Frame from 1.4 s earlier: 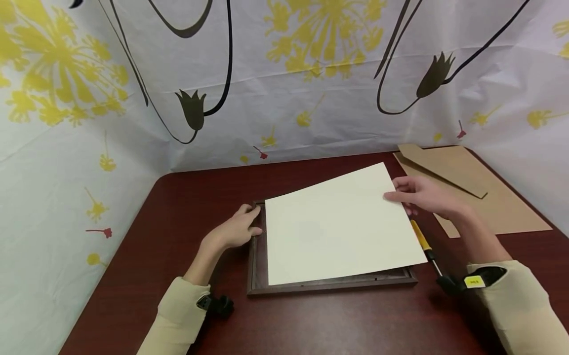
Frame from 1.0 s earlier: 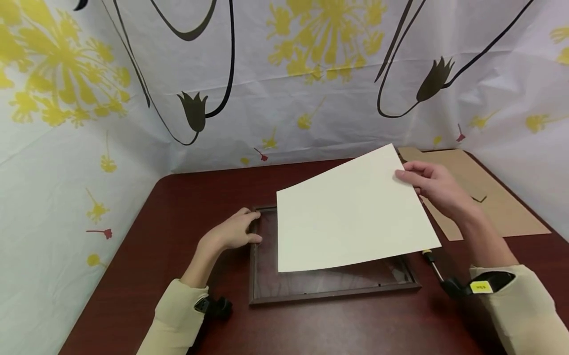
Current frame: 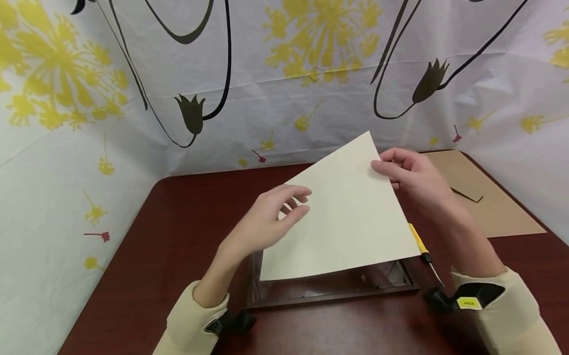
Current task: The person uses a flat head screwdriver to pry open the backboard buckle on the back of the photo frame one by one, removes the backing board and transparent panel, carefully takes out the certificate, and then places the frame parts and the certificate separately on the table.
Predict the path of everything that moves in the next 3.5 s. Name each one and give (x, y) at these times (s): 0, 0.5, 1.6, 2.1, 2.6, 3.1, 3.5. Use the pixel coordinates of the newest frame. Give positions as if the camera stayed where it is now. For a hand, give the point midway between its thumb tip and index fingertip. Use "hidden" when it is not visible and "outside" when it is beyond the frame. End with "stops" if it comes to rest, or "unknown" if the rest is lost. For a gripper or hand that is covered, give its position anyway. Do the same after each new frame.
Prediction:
cream paper certificate: (336, 215) (330, 237) (316, 245) (305, 233) (306, 183) (295, 155) hidden
left hand: (315, 201) (336, 194) (339, 193) (321, 189) (294, 174) (248, 155) unknown
right hand: (377, 168) (353, 182) (338, 186) (334, 190) (338, 184) (353, 167) unknown

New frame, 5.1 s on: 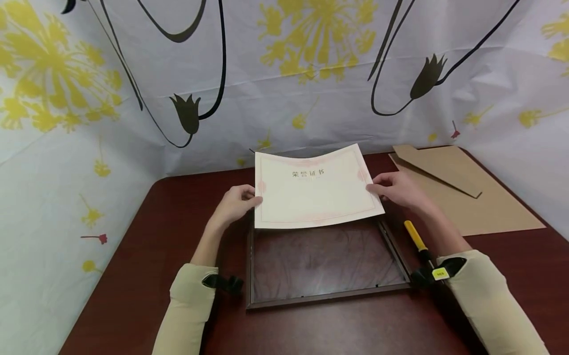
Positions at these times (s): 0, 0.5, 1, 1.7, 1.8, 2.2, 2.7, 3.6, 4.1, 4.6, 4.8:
cream paper certificate: (314, 191) (313, 194) (318, 198) (322, 185) (322, 178) (328, 177) (334, 191) (339, 186) stops
dark brown photo frame: (325, 251) (325, 251) (328, 270) (332, 282) stops
transparent plastic panel: (325, 252) (325, 252) (328, 270) (332, 282) stops
left hand: (265, 198) (265, 199) (267, 208) (271, 198) (272, 194) (280, 191) (286, 198) (292, 195) (289, 193) (280, 196) (276, 201)
right hand: (373, 189) (372, 193) (377, 197) (385, 187) (386, 183) (390, 180) (393, 192) (399, 190) (399, 188) (396, 187) (391, 194)

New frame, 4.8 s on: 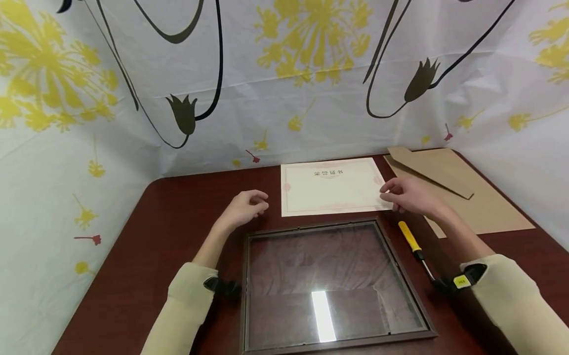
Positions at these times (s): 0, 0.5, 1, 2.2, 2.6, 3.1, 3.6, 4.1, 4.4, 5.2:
dark brown photo frame: (326, 282) (326, 282) (329, 281) (323, 266) (323, 265) (322, 264) (322, 264) (324, 267) stops
transparent plastic panel: (326, 282) (326, 282) (329, 281) (323, 266) stops
left hand: (272, 202) (259, 223) (253, 235) (256, 223) (255, 221) (258, 219) (255, 220) (257, 227) stops
right hand: (386, 195) (382, 219) (380, 221) (376, 213) stops

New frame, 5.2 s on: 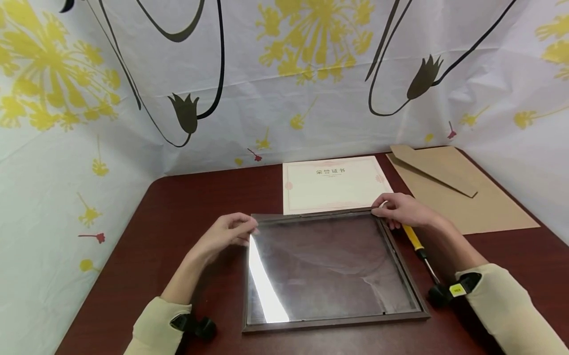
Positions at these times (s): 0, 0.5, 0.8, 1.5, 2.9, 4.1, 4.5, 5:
transparent plastic panel: (325, 264) (313, 258) (304, 253) (284, 221) (220, 180) (215, 198) (217, 200) (220, 200)
left hand: (261, 226) (257, 227) (252, 220) (229, 192) (154, 153) (168, 177) (174, 190) (181, 197)

